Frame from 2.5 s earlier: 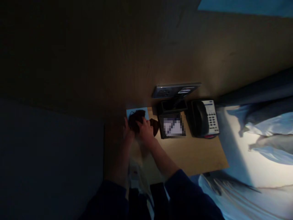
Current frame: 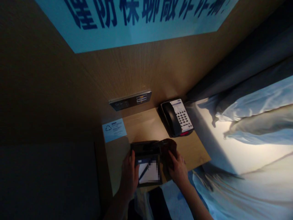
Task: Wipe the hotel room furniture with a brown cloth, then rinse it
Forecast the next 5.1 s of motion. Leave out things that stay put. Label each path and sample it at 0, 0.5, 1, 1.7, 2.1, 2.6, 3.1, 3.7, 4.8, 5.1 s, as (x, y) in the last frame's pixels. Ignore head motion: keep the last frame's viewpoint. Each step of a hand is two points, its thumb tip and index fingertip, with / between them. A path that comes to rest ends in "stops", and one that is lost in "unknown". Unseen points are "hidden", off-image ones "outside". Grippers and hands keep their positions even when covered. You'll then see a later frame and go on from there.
brown cloth: (168, 150) (147, 116) (157, 136) (171, 155) (171, 156) (135, 165) (153, 168) (172, 103) (175, 167) (196, 155)
black notepad and remote holder: (147, 163) (147, 164) (145, 166) (147, 137) (146, 124) stops
left hand: (137, 164)/(134, 151) (134, 170)/(129, 158) (144, 178)/(129, 166) (149, 147)/(138, 137) (150, 134)/(137, 125) (123, 168)/(113, 160) (123, 168)/(113, 160) (163, 168)/(157, 154) (162, 166)/(156, 154) (171, 152)/(162, 140)
right hand: (171, 164)/(169, 150) (145, 121)/(146, 114) (163, 147)/(157, 136) (174, 170)/(170, 157) (174, 169)/(170, 157) (138, 178)/(133, 170) (160, 187)/(154, 171) (173, 110)/(170, 102) (181, 187)/(173, 169) (197, 164)/(194, 153)

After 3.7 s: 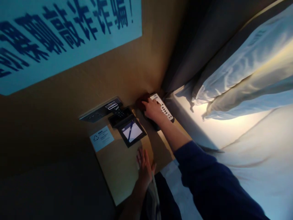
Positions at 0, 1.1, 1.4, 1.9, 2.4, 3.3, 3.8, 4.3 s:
brown cloth: (144, 103) (163, 159) (175, 144) (156, 95) (170, 121) (177, 126) (159, 116) (141, 106)
left hand: (153, 162)/(145, 151) (151, 161)/(145, 151) (154, 147)/(146, 138) (151, 115)/(141, 110) (152, 115)/(141, 112) (153, 115)/(140, 114) unknown
right hand: (146, 109)/(144, 102) (169, 175)/(161, 161) (177, 152)/(174, 143) (158, 99)/(153, 99) (180, 126)/(170, 123) (179, 128)/(172, 123) unknown

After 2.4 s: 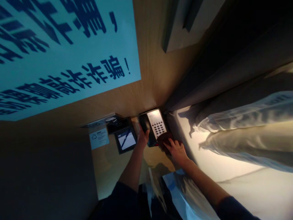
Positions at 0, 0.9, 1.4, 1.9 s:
brown cloth: (165, 141) (168, 150) (153, 136) (139, 122)

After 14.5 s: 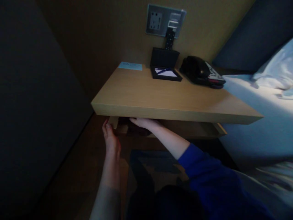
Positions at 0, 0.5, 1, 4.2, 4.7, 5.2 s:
brown cloth: hidden hidden (178, 127) (134, 163) (111, 116) (131, 134)
left hand: (109, 123)/(109, 120) (109, 122)/(109, 119) (109, 123)/(109, 119) (114, 127)/(113, 125) (115, 128)/(113, 124) (104, 145)/(114, 134)

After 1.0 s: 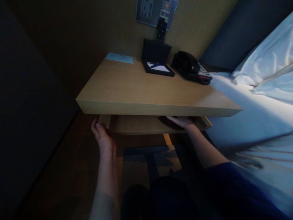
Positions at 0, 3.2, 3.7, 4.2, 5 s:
brown cloth: (170, 122) (130, 165) (100, 116) (123, 133) (206, 131)
left hand: (97, 123)/(96, 119) (103, 128)/(101, 124) (104, 128)/(101, 124) (92, 148)/(104, 134) (108, 127)/(95, 130)
right hand: (164, 115)/(168, 109) (148, 158)/(129, 154) (88, 127)/(69, 125) (121, 144)/(116, 143) (207, 131)/(212, 127)

